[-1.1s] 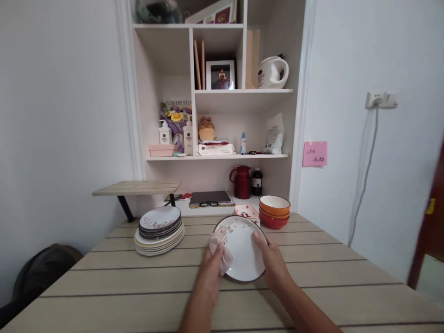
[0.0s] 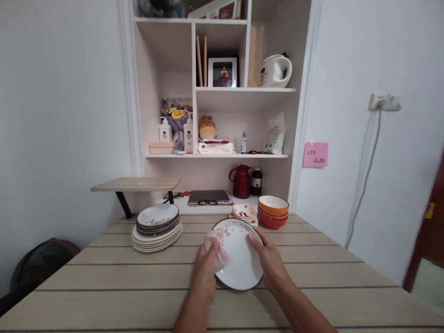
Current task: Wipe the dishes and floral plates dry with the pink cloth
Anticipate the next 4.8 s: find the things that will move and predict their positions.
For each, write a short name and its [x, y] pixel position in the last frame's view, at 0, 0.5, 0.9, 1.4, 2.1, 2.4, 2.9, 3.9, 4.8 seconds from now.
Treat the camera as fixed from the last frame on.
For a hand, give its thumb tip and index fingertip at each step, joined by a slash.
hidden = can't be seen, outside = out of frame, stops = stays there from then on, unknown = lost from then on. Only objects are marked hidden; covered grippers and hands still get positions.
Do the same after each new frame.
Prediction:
white floral plate with dark rim: [237, 253] [236, 248] [228, 244] [242, 265] [238, 252] [238, 244] [237, 252] [236, 255] [231, 249]
left hand: [221, 239]/[222, 238] [219, 238]/[222, 238] [213, 236]/[211, 232] [226, 245]/[223, 239] [221, 239]/[224, 239] [225, 242]/[228, 242] [220, 238]/[218, 237] [219, 236]/[221, 236] [218, 237]/[211, 232]
right hand: [249, 234]/[248, 225] [251, 237]/[254, 229] [239, 239]/[242, 224] [248, 240]/[245, 224] [249, 234]/[251, 223] [251, 234]/[258, 225] [245, 238]/[241, 231] [246, 236]/[242, 225] [245, 235]/[244, 223]

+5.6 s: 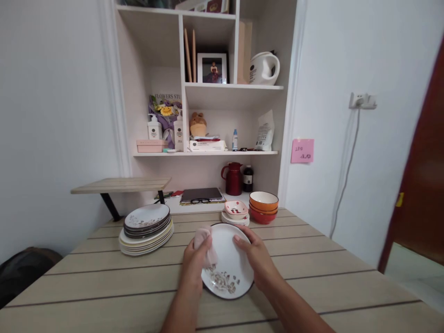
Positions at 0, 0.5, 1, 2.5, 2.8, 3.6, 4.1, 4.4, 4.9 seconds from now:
white floral plate with dark rim: [227, 261] [229, 243] [223, 243] [216, 238] [226, 249] [230, 234] [242, 232] [222, 239] [222, 243]
pale pink cloth: [206, 247] [211, 248] [202, 243] [199, 248] [204, 245] [216, 249] [211, 255] [219, 244] [218, 251]
left hand: [213, 237]/[209, 236] [215, 237]/[217, 237] [208, 233]/[208, 232] [204, 236]/[204, 237] [209, 236]/[208, 233] [222, 239]/[225, 236] [217, 246]/[212, 250] [225, 242]/[210, 231] [218, 246]/[206, 231]
right hand: [234, 237]/[233, 228] [243, 229]/[247, 221] [238, 231]/[235, 220] [232, 232]/[229, 224] [238, 234]/[230, 226] [244, 227]/[235, 226] [250, 226]/[247, 227] [233, 229]/[228, 230] [231, 232]/[227, 233]

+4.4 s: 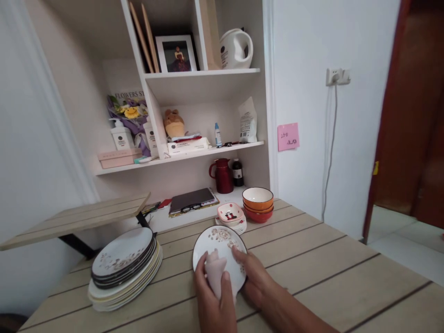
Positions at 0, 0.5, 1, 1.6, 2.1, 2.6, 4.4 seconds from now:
white floral plate with dark rim: [219, 261] [221, 266] [221, 267] [219, 271] [221, 270] [216, 287] [216, 289]
pale pink cloth: [216, 274] [217, 282] [212, 279] [206, 273] [223, 276] [232, 282] [226, 284]
left hand: [223, 271]/[203, 257] [216, 275]/[200, 257] [211, 271]/[200, 261] [204, 269]/[187, 261] [217, 288]/[213, 270] [225, 293]/[234, 274] [217, 293]/[221, 273]
right hand: [230, 247]/[225, 246] [229, 251]/[224, 249] [229, 251]/[224, 247] [231, 252]/[222, 250] [230, 253]/[223, 257] [227, 261]/[223, 270] [224, 261]/[220, 266]

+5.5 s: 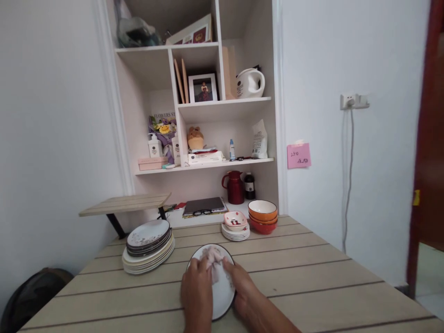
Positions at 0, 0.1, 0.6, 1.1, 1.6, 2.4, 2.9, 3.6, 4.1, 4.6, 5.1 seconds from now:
white floral plate with dark rim: [211, 281] [212, 281] [221, 266] [215, 279] [225, 265] [225, 265] [212, 286] [216, 276] stops
pale pink cloth: [212, 263] [203, 263] [233, 276] [204, 266] [233, 276] [234, 278] [207, 263] [230, 277] [207, 269] [228, 273] [201, 268]
left hand: [204, 270]/[207, 260] [198, 268]/[198, 260] [223, 283]/[228, 275] [199, 271]/[199, 262] [222, 283]/[227, 275] [224, 284]/[228, 276] [201, 270]/[202, 259] [221, 282]/[227, 267] [203, 273]/[202, 265] [222, 282]/[227, 267] [197, 273]/[198, 270]
right hand: [220, 256]/[216, 258] [220, 257]/[215, 259] [231, 250]/[228, 255] [224, 257]/[219, 260] [233, 249]/[228, 253] [233, 250]/[229, 252] [221, 251]/[212, 260] [225, 252]/[220, 259] [226, 253]/[220, 257] [225, 251]/[220, 261] [225, 253]/[218, 257]

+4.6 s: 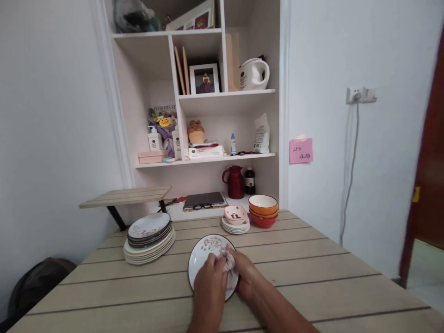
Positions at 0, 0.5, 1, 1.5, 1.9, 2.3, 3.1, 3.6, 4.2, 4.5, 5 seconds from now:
white floral plate with dark rim: [213, 268] [214, 267] [213, 267] [218, 261] [216, 263] stops
pale pink cloth: [228, 265] [201, 259] [225, 262] [212, 261] [224, 261] [206, 259] [206, 258] [223, 256] [208, 256] [223, 262] [205, 258]
left hand: [221, 273]/[226, 259] [197, 264]/[198, 261] [216, 269]/[220, 256] [209, 266]/[211, 253] [216, 269]/[219, 257] [201, 263]/[202, 253] [200, 264]/[203, 256] [214, 262]/[219, 253] [198, 264]/[204, 254] [210, 272]/[216, 262] [198, 266]/[202, 254]
right hand: [225, 243]/[219, 253] [225, 245]/[218, 249] [223, 245]/[218, 250] [228, 245]/[224, 245] [225, 246]/[221, 248] stops

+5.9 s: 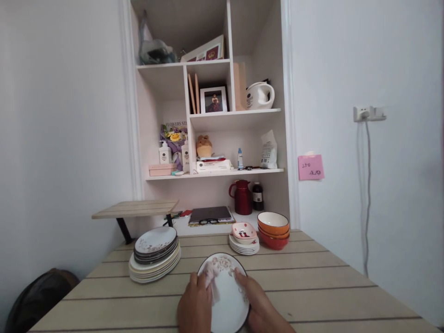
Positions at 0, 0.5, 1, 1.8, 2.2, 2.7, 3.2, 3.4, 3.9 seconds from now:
pale pink cloth: [210, 280] [228, 284] [241, 299] [235, 293] [209, 280] [231, 287] [233, 291] [230, 288] [232, 291]
left hand: [204, 287]/[207, 276] [217, 290]/[221, 276] [229, 312]/[234, 295] [223, 305]/[229, 290] [203, 287]/[206, 276] [221, 295]/[225, 278] [221, 303]/[227, 286] [218, 296]/[223, 279] [218, 299]/[222, 285]

